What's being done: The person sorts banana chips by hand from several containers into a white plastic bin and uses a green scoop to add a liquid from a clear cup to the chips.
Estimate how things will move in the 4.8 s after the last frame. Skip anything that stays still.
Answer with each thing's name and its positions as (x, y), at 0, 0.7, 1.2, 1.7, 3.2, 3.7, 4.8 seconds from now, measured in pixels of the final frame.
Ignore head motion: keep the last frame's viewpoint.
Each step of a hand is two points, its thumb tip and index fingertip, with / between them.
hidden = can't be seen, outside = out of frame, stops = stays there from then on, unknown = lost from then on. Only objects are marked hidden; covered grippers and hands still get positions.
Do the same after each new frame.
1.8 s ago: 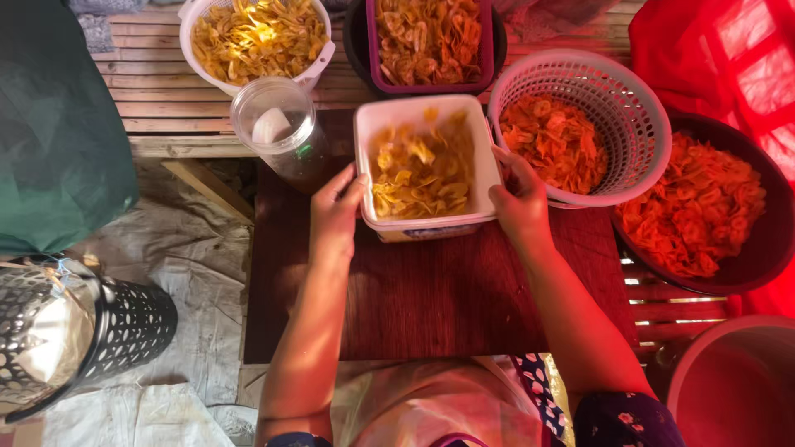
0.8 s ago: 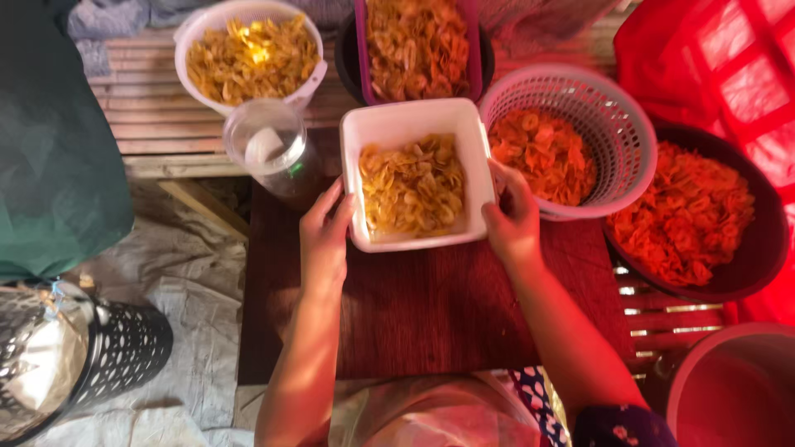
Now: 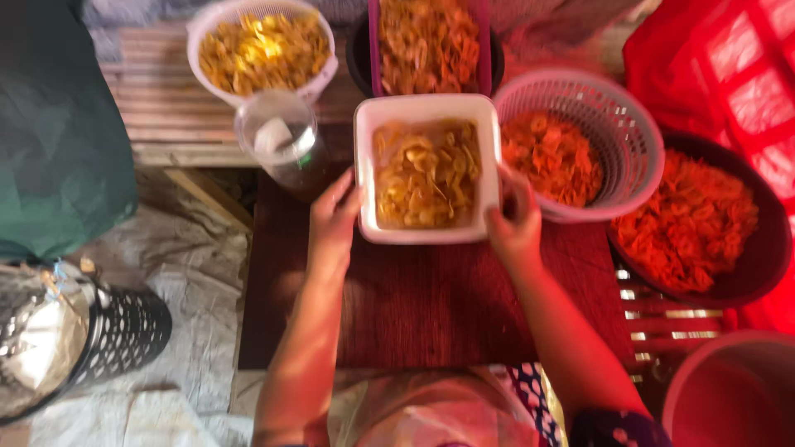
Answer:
white square plastic bin: (429, 169) (430, 165) (428, 167) (427, 186) (425, 184) (425, 176) (425, 157)
right hand: (494, 212)/(497, 189) (496, 207)/(503, 169) (497, 208)/(502, 171) (496, 213)/(497, 175) (492, 202)/(492, 166) (493, 196)/(493, 158) (494, 200)/(497, 170)

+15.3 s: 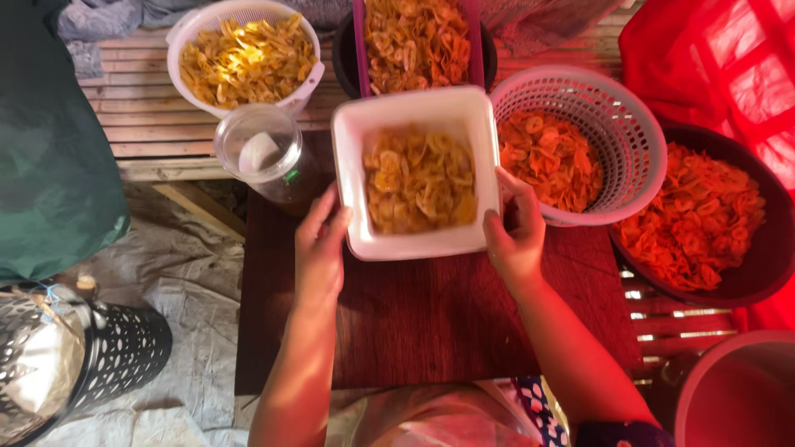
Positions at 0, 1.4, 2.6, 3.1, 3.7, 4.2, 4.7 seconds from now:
white square plastic bin: (417, 173) (410, 185) (410, 194) (414, 192) (411, 168) (410, 170) (404, 173)
right hand: (489, 212)/(494, 172) (481, 203)/(480, 164) (480, 211)/(480, 171) (483, 213)/(485, 170) (484, 206)/(489, 166) (483, 210)/(487, 171) (478, 208)/(480, 167)

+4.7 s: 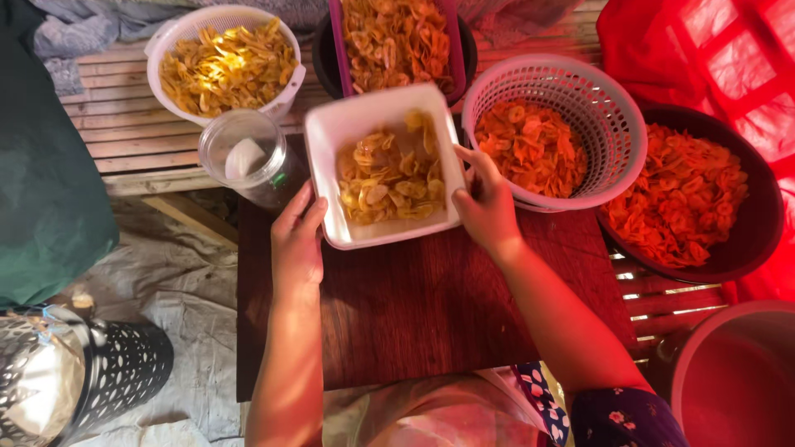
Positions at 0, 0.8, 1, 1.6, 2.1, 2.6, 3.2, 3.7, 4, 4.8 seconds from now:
white square plastic bin: (385, 166) (395, 175) (396, 178) (537, 37) (659, 27) (645, 56) (658, 53) (663, 56) (670, 62) (683, 59)
left hand: (322, 208)/(316, 184) (330, 200)/(325, 176) (330, 200)/(328, 178) (432, 96)/(417, 65) (502, 166)/(489, 141) (495, 166)/(482, 137) (494, 167)/(480, 136) (495, 164)/(483, 133) stops
right hand: (461, 197)/(460, 156) (469, 186)/(466, 146) (464, 187)/(461, 148) (634, 19)/(638, 8) (672, 100)/(667, 50) (659, 130)/(640, 99) (677, 132)/(661, 102) (683, 136)/(665, 108) (694, 136)/(693, 101) (723, 140)/(731, 88)

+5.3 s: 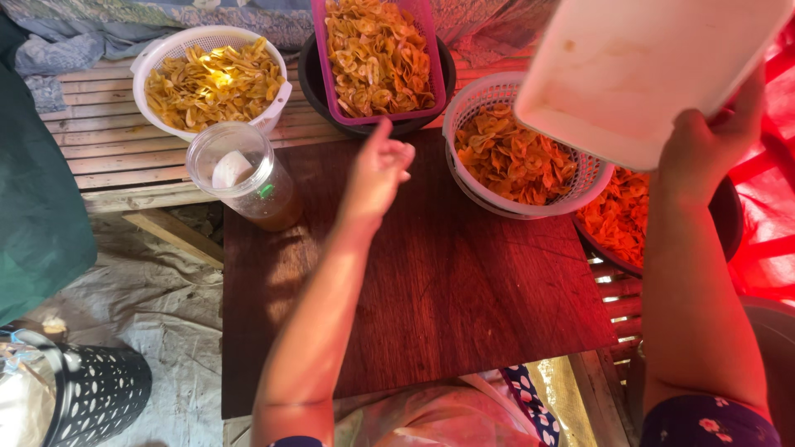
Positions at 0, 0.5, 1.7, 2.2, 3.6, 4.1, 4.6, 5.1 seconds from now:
white square plastic bin: (646, 72) (363, 185) (378, 186) stops
handful of banana chips: hidden hidden hidden (633, 190) (649, 90) (368, 206) (376, 200) (376, 200)
left hand: (412, 147)/(388, 117) (309, 229)/(296, 199) (324, 233)/(312, 205) (328, 231)/(314, 206) (330, 224)/(316, 201) (335, 226)/(318, 202) (331, 220)/(318, 199) (334, 217)/(323, 197)
right hand: (678, 117)/(733, 47) (452, 146)/(462, 111) (620, 202)/(660, 171) (608, 202)/(642, 163) (638, 86)/(628, 78) (371, 211)/(373, 154) (502, 144)/(503, 132) (587, 237)/(619, 191)

